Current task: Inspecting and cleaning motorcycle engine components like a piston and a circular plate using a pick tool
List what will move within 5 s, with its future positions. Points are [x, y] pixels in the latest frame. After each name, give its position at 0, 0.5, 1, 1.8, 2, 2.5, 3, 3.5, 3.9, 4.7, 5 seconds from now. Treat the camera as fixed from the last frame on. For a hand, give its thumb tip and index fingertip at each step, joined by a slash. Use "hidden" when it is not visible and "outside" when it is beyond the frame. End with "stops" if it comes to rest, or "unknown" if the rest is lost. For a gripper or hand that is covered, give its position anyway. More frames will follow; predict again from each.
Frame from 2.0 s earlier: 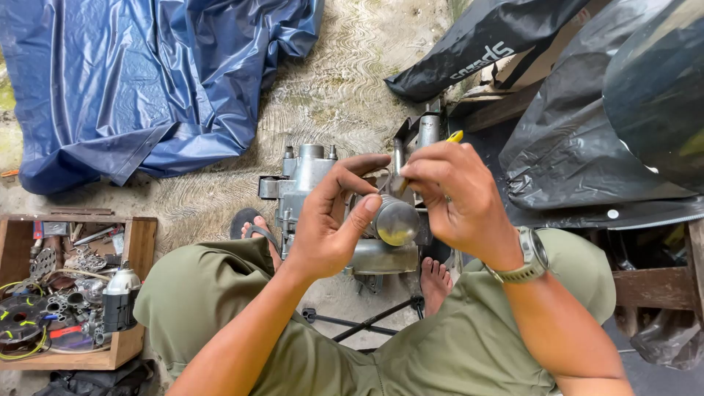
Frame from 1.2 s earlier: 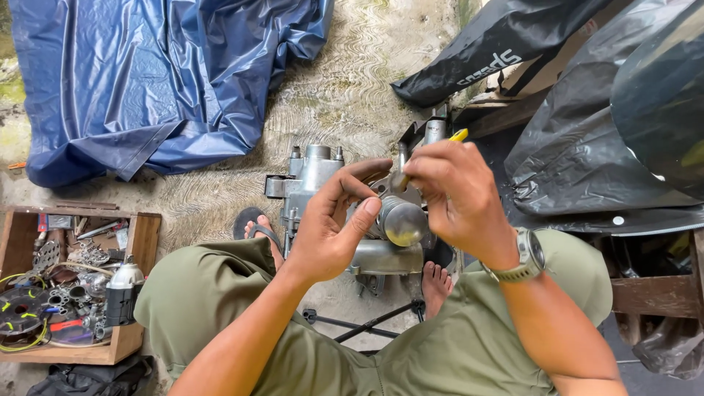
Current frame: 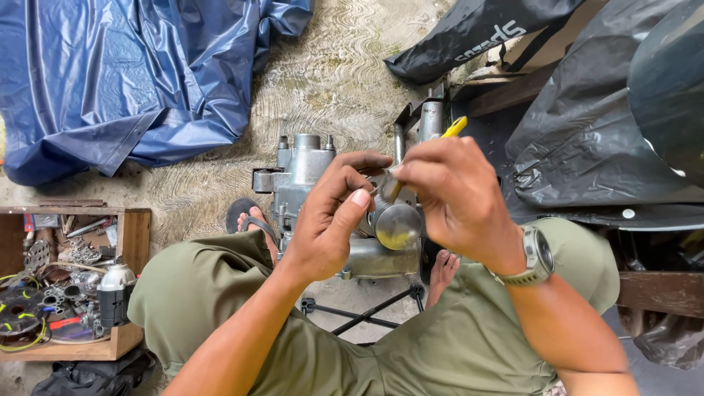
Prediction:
thin metal piston ring: [376, 184] [375, 184] [386, 179] [377, 179] [386, 186] [387, 189] [389, 201] [389, 203] [393, 197] [384, 191] [383, 192]
yellow-handled scraper tool: [425, 157] [424, 156] [450, 140] [424, 159] [424, 160] [422, 188] [428, 197] [428, 198] [453, 167] [451, 165] [439, 172]
left hand: [362, 188]/[368, 209] [355, 195]/[362, 216] [360, 195]/[369, 215] [357, 195]/[364, 204] [379, 214]/[366, 193] [403, 223]/[370, 165] [392, 235]/[364, 171] [392, 237]/[360, 169] [387, 233]/[354, 171] [393, 225]/[353, 156] [398, 226]/[346, 151]
right hand: [407, 176]/[393, 174] [410, 172]/[396, 167] [428, 149]/[421, 146] [422, 160]/[414, 153] [422, 162]/[417, 154] [399, 195]/[396, 190] [398, 209]/[398, 201] [399, 202]/[399, 194] [417, 171]/[410, 171] [414, 171]/[409, 173] [403, 185]/[405, 187]

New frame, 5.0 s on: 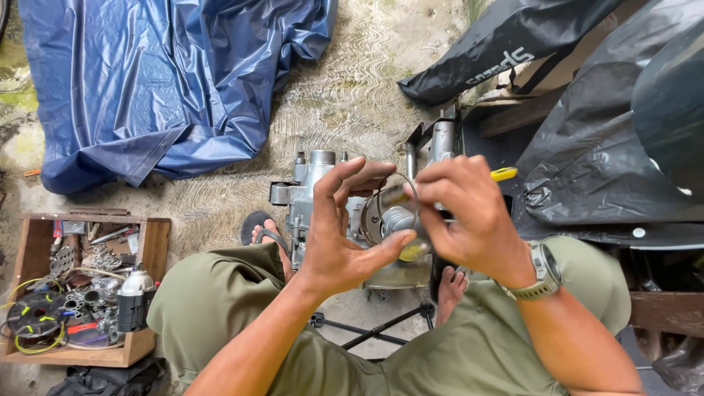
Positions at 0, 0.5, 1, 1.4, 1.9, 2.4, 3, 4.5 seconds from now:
yellow-handled scraper tool: [449, 185] [452, 182] [442, 186] [431, 197] [440, 188] [450, 182] [449, 186] [447, 187]
left hand: [410, 235]/[363, 163] [412, 234]/[361, 172] [412, 230]/[355, 168] [409, 228]/[355, 167] [408, 226]/[353, 162] [407, 222]/[353, 162] [404, 218]/[351, 162] [405, 220]/[385, 177]
right hand: [414, 196]/[417, 198] [418, 187]/[416, 186] [412, 194]/[413, 192] [404, 214]/[406, 204] [405, 198]/[411, 200] [412, 185]/[414, 185] [410, 189]/[413, 192] [415, 188]/[404, 178]

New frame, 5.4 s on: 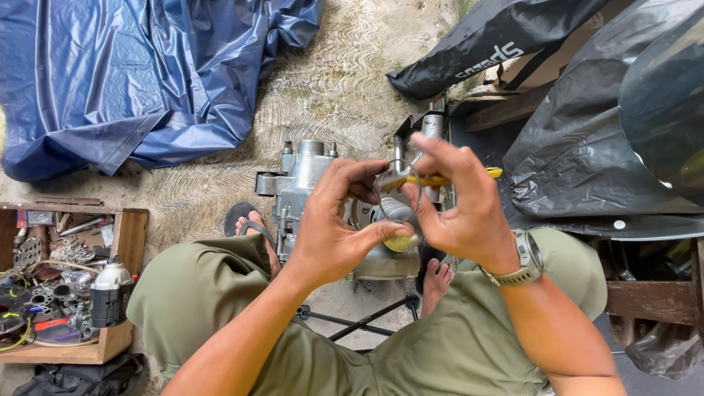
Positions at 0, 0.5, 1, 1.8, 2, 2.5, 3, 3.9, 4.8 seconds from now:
yellow-handled scraper tool: [440, 179] [437, 182] [439, 184] [439, 183] [437, 181] [435, 186] [427, 191] [433, 185] [446, 179]
left hand: [408, 229]/[385, 165] [408, 232]/[378, 177] [408, 239]/[376, 192] [409, 229]/[382, 162] [410, 228]/[382, 164] [411, 231]/[380, 166] [408, 231]/[380, 170] [411, 229]/[378, 171] [409, 231]/[386, 170]
right hand: [412, 187]/[421, 138] [403, 188]/[405, 151] [406, 190]/[403, 158] [410, 193]/[420, 169] [405, 187]/[412, 177] [398, 192]/[408, 196] [396, 199]/[405, 205] [396, 192]/[407, 198] [413, 186]/[416, 186]

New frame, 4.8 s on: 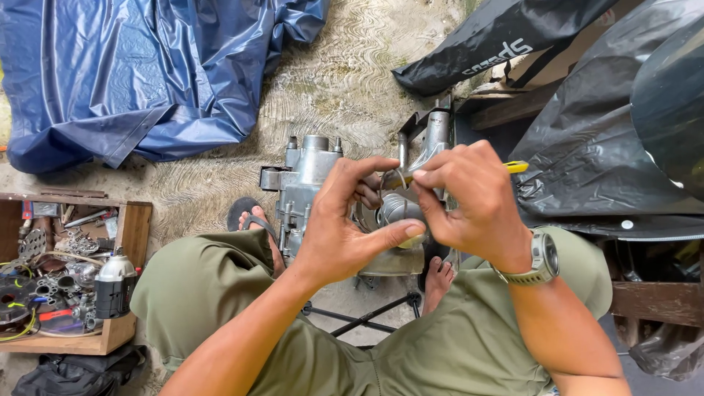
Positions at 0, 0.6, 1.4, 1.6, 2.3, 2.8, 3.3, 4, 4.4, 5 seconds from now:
thin metal piston ring: [394, 194] [392, 192] [393, 196] [393, 197] [392, 194] [392, 192] [390, 192] [389, 191] [372, 180] [377, 187]
yellow-handled scraper tool: [453, 175] [453, 173] [445, 181] [443, 183] [446, 182] [448, 182] [449, 180] [451, 177] [468, 176] [460, 181]
left hand: [416, 227]/[393, 165] [415, 222]/[392, 165] [416, 228]/[395, 165] [415, 229]/[392, 164] [415, 230]/[389, 166] [414, 226]/[390, 166] [414, 224]/[394, 165] [410, 220]/[391, 160] [384, 194]/[381, 151] [370, 184]/[379, 159]
right hand: [420, 182]/[423, 182] [415, 179]/[424, 180] [407, 190]/[416, 193] [409, 192]/[415, 196] [408, 187]/[416, 188] [411, 183]/[420, 188] [413, 186]/[423, 186] [413, 179]/[420, 180] [428, 176]/[435, 180] [414, 189]/[424, 195]

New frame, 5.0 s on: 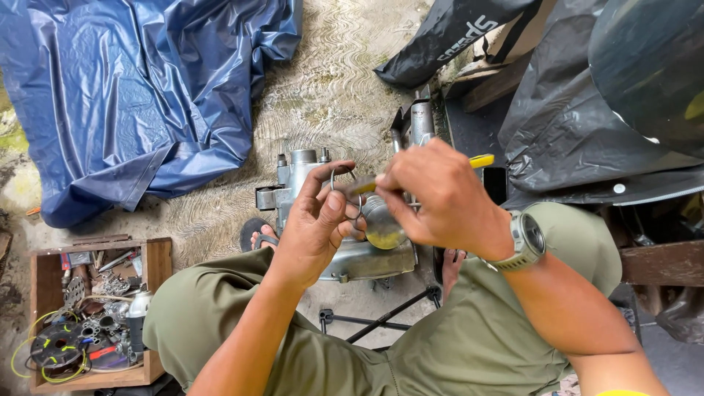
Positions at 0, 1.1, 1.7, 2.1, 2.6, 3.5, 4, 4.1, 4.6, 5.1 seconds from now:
thin metal piston ring: [347, 194] [364, 209] [448, 158] [441, 155] [408, 154] [369, 169] [369, 194] [372, 196] [356, 159] [336, 173]
yellow-handled scraper tool: [422, 175] [421, 221] [505, 171] [494, 158] [460, 155] [419, 166] [404, 173] [407, 173] [432, 170] [412, 189]
silver piston: [384, 222] [384, 222] [388, 222] [373, 206] [357, 202] [354, 208] [368, 214] [369, 213] [361, 209] [343, 205]
left hand: [336, 193]/[347, 165] [366, 222]/[358, 188] [415, 274]/[390, 195] [389, 235]/[371, 179] [356, 208]/[346, 169] [361, 217]/[344, 164] [374, 225]/[350, 170] [373, 224]/[351, 171] [328, 194]/[347, 163] [296, 185]/[342, 151]
right hand: [379, 190]/[389, 194] [381, 213]/[389, 204] [459, 139]/[469, 137] [445, 133]/[454, 129] [410, 138]/[415, 139] [378, 154]/[375, 151] [361, 169]/[358, 172] [363, 166]/[362, 168] [385, 153]/[387, 152] [367, 173]/[361, 171]

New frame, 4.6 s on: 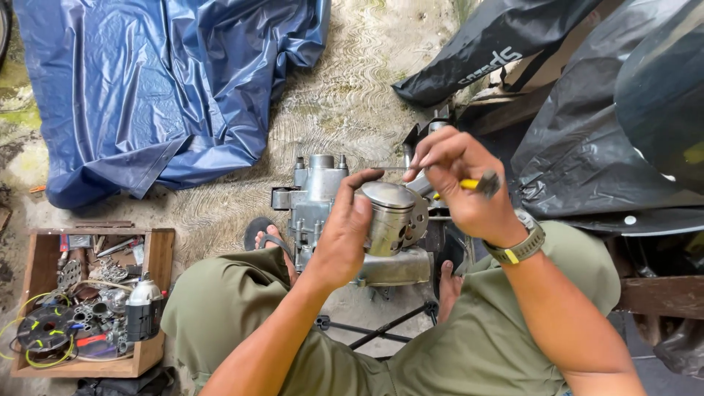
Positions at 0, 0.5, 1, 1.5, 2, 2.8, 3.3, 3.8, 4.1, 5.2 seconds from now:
thin metal piston ring: [394, 168] [374, 179] [374, 184] [385, 177] [380, 187] [383, 187] [380, 187] [384, 191] [389, 191] [384, 189]
yellow-handled scraper tool: [466, 186] [446, 201] [445, 208] [458, 201] [450, 198] [455, 192] [448, 194] [444, 197] [443, 196] [440, 212]
silver piston: [386, 217] [369, 211] [371, 209] [382, 206] [379, 207] [382, 201] stops
left hand: [365, 198]/[379, 171] [339, 187]/[379, 160] [355, 190]/[372, 165] [352, 183]/[377, 154] [365, 188]/[372, 158] [355, 189]/[370, 160] [350, 180]/[371, 166] [358, 175]/[373, 165] [362, 175]/[377, 166] [362, 179]/[371, 167]
right hand: [423, 165]/[424, 165] [404, 182]/[398, 180] [402, 195]/[393, 186] [415, 181]/[407, 177] [404, 189]/[403, 174] [406, 193]/[408, 170] [401, 191]/[411, 180] [410, 192]/[420, 191] [413, 194]/[421, 191] [391, 199]/[389, 197]

